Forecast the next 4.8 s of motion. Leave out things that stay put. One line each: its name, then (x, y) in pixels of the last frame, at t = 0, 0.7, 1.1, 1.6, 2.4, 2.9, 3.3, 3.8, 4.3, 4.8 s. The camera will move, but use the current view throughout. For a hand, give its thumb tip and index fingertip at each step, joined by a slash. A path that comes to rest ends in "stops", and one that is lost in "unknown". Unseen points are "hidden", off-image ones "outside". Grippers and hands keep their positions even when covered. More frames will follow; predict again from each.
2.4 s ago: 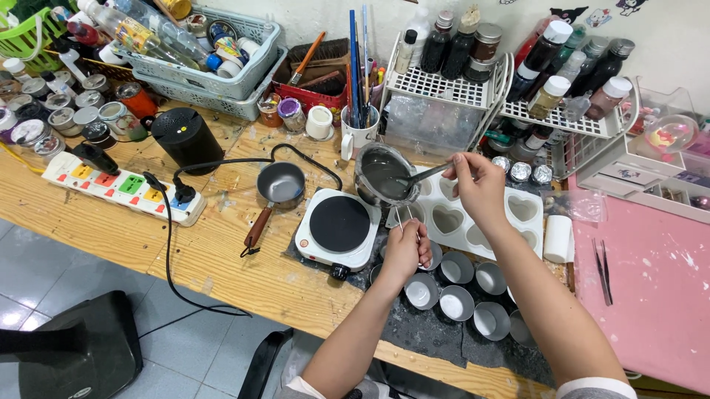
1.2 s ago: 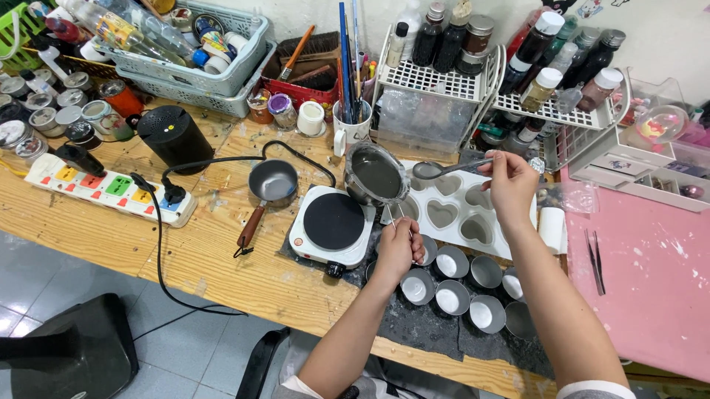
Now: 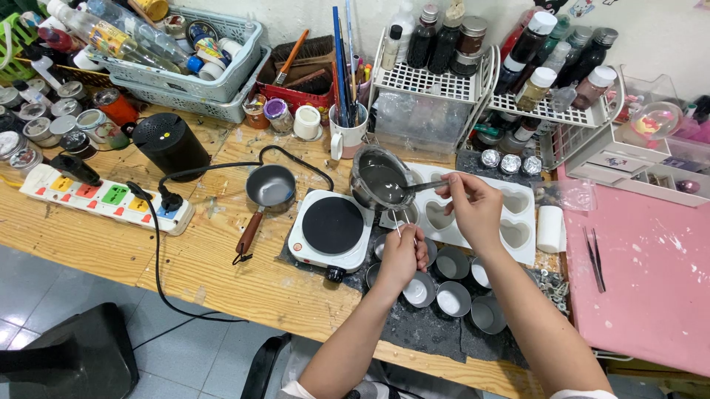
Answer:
steel melting pot with wire handle: (383, 178) (380, 178) (380, 179) (382, 179) (435, 187) (457, 194) (456, 196) (436, 189) (412, 179) (401, 179)
metal spoon: (423, 186) (455, 173) (460, 175) (464, 175) (498, 197) (503, 208) (507, 211) (544, 216) (549, 211) (505, 176)
left hand: (413, 225)/(421, 239) (412, 224)/(420, 237) (412, 224)/(421, 237) (414, 227)/(421, 239) (447, 243)/(449, 260) (459, 253)/(458, 271) (457, 254)/(457, 272) (444, 244)/(446, 261) (427, 234)/(430, 249) (421, 232)/(427, 245)
right hand: (452, 177)/(443, 177) (504, 164)/(490, 165) (490, 173)/(482, 172) (507, 178)/(497, 174) (538, 208)/(529, 200) (552, 209)/(540, 204) (566, 209)/(551, 207) (613, 221)/(598, 218) (619, 215)/(603, 212) (551, 175)/(539, 174)

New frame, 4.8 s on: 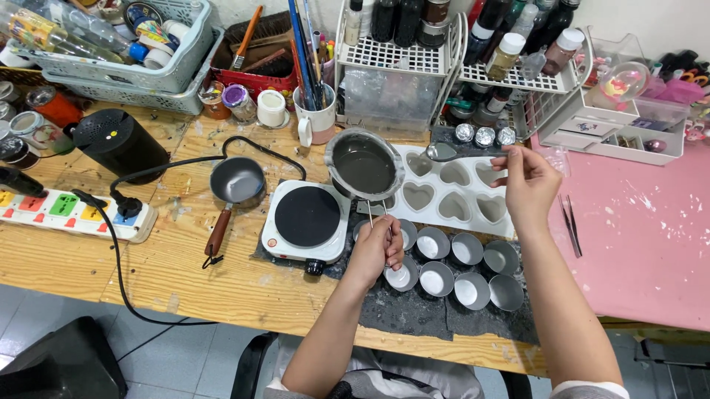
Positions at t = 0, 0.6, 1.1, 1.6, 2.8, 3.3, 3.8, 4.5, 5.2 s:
steel melting pot with wire handle: (364, 165) (374, 168) (421, 209) (444, 232) (475, 234) (457, 228) (433, 219) (433, 223) (448, 230)
metal spoon: (469, 153) (477, 161) (470, 215) (486, 249) (522, 260) (551, 264) (567, 271) (559, 259) (495, 249)
left hand: (389, 218)/(396, 232) (398, 222)/(401, 237) (420, 276)/(418, 300) (438, 300)/(434, 324) (469, 303)/(465, 326) (457, 294)/(456, 317) (438, 285)/(438, 306) (438, 288)/(437, 312) (448, 298)/(447, 322)
right hand: (514, 149)/(502, 148) (538, 159)/(522, 158) (511, 227)/(507, 219) (527, 256)/(512, 249) (593, 268)/(574, 264) (629, 281)/(608, 277) (633, 289)/(616, 282) (617, 287)/(600, 280) (560, 251)/(541, 248)

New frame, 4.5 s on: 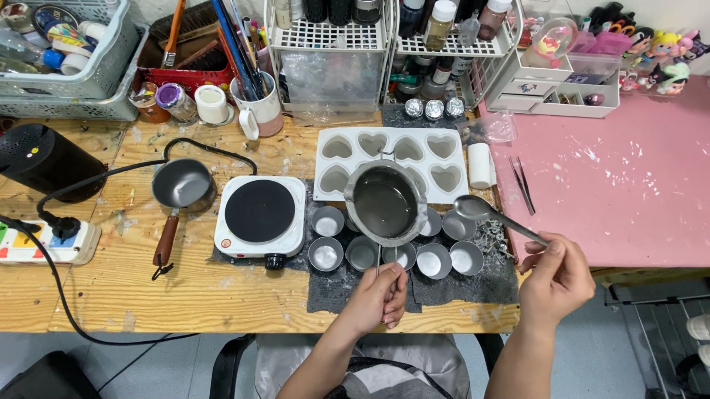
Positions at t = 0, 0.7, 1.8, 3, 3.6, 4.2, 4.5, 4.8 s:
steel melting pot with wire handle: (385, 203) (401, 208) (376, 204) (386, 209) (368, 204) (357, 204) stops
metal spoon: (504, 221) (445, 220) (508, 224) (428, 222) (479, 217) (464, 217) (448, 225) (445, 227)
left hand: (397, 266)/(399, 289) (408, 273)/(410, 297) (389, 267)/(392, 291) (396, 274)/(398, 297) (382, 267)/(387, 290) (375, 267)/(379, 288) stops
right hand: (556, 238)/(541, 234) (503, 213)/(486, 213) (556, 238)/(542, 240) (484, 209)/(468, 211) (542, 216)/(526, 216) (507, 223)/(496, 223) (475, 230)/(470, 229) (467, 233)/(464, 232)

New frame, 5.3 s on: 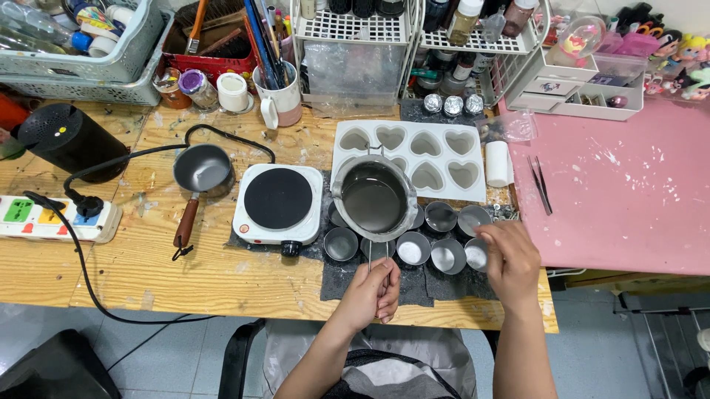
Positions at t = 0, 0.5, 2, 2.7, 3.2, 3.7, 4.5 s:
steel melting pot with wire handle: (374, 198) (372, 198) (356, 197) (340, 200) (342, 201) (348, 201) (302, 199)
metal spoon: (463, 223) (485, 217) (453, 206) (447, 207) (433, 195) (387, 204) (420, 192)
left hand: (388, 260)/(392, 282) (385, 262)/(389, 283) (373, 261)/(379, 283) (361, 263)/(366, 284) (363, 265)/(369, 287) (369, 269)/(372, 289) (333, 263)/(341, 282)
right hand: (483, 230)/(480, 227) (536, 229)/(522, 229) (515, 191)/(498, 196) (492, 203)/(480, 205) (495, 196)/(482, 197) (430, 181)/(417, 185) (471, 169)/(457, 176)

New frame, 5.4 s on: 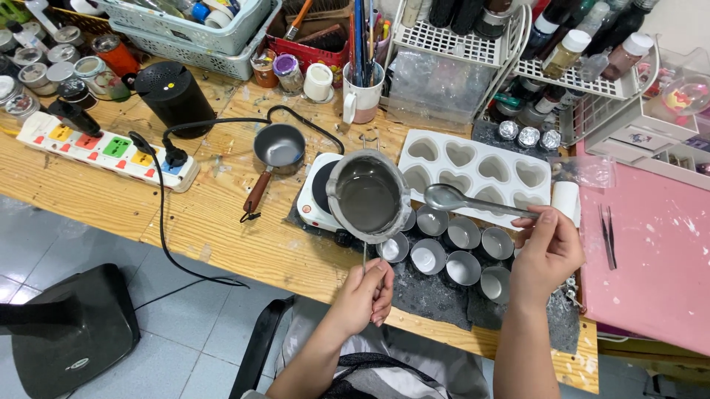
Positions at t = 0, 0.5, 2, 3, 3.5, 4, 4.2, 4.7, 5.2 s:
steel melting pot with wire handle: (368, 196) (379, 199) (336, 188) (374, 209) (349, 200) (337, 197) (340, 197) (388, 212) (416, 220)
metal spoon: (480, 205) (421, 211) (437, 209) (414, 220) (446, 221) (434, 234) (422, 241) (471, 226) (456, 235)
left hand: (382, 263)/(387, 285) (392, 269)/(394, 290) (358, 253)/(362, 274) (385, 279)/(386, 299) (366, 267)/(370, 289) (357, 263)/(362, 283) (360, 264)/(364, 286) (396, 283)/(397, 303) (419, 291)/(416, 313)
right hand: (549, 211)/(532, 209) (464, 198)/(452, 199) (470, 206)/(463, 204) (470, 201)/(454, 205) (506, 203)/(488, 208) (476, 231)/(466, 231) (454, 249)/(448, 247) (542, 236)/(524, 233) (509, 223)/(493, 225)

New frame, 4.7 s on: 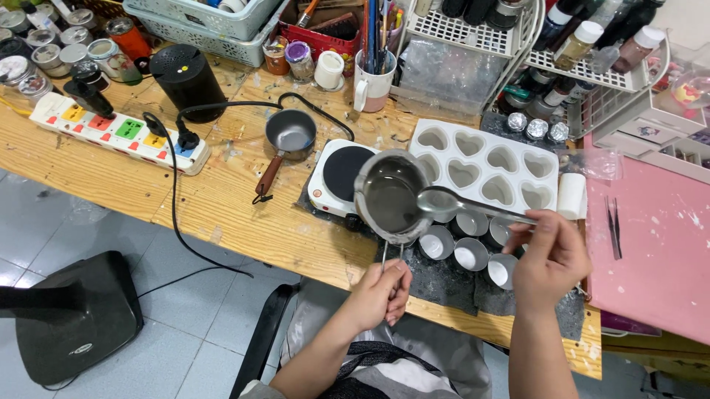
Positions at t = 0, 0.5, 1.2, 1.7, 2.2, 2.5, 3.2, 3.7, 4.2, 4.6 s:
steel melting pot with wire handle: (394, 196) (422, 204) (401, 195) (388, 188) (406, 197) (446, 211) (463, 216) (436, 200) (437, 201) (459, 212)
metal spoon: (477, 208) (462, 218) (485, 226) (486, 235) (512, 231) (501, 222) (505, 239) (532, 254) (522, 253) (559, 247)
left hand: (402, 266)/(402, 286) (423, 274)/(421, 295) (408, 265)/(409, 284) (398, 255)/(401, 277) (412, 264)/(412, 285) (443, 280)/(439, 300) (458, 287)/(454, 306) (438, 269)/(438, 288) (438, 270)/(437, 290) (457, 281)/(453, 302)
right hand: (547, 217)/(530, 215) (514, 207)/(498, 209) (553, 213)/(535, 215) (540, 237)/(527, 235) (584, 240)/(564, 239) (561, 234)/(544, 231) (575, 236)/(554, 238) (603, 255)/(584, 256) (570, 271)/(560, 270) (644, 271)/(621, 265)

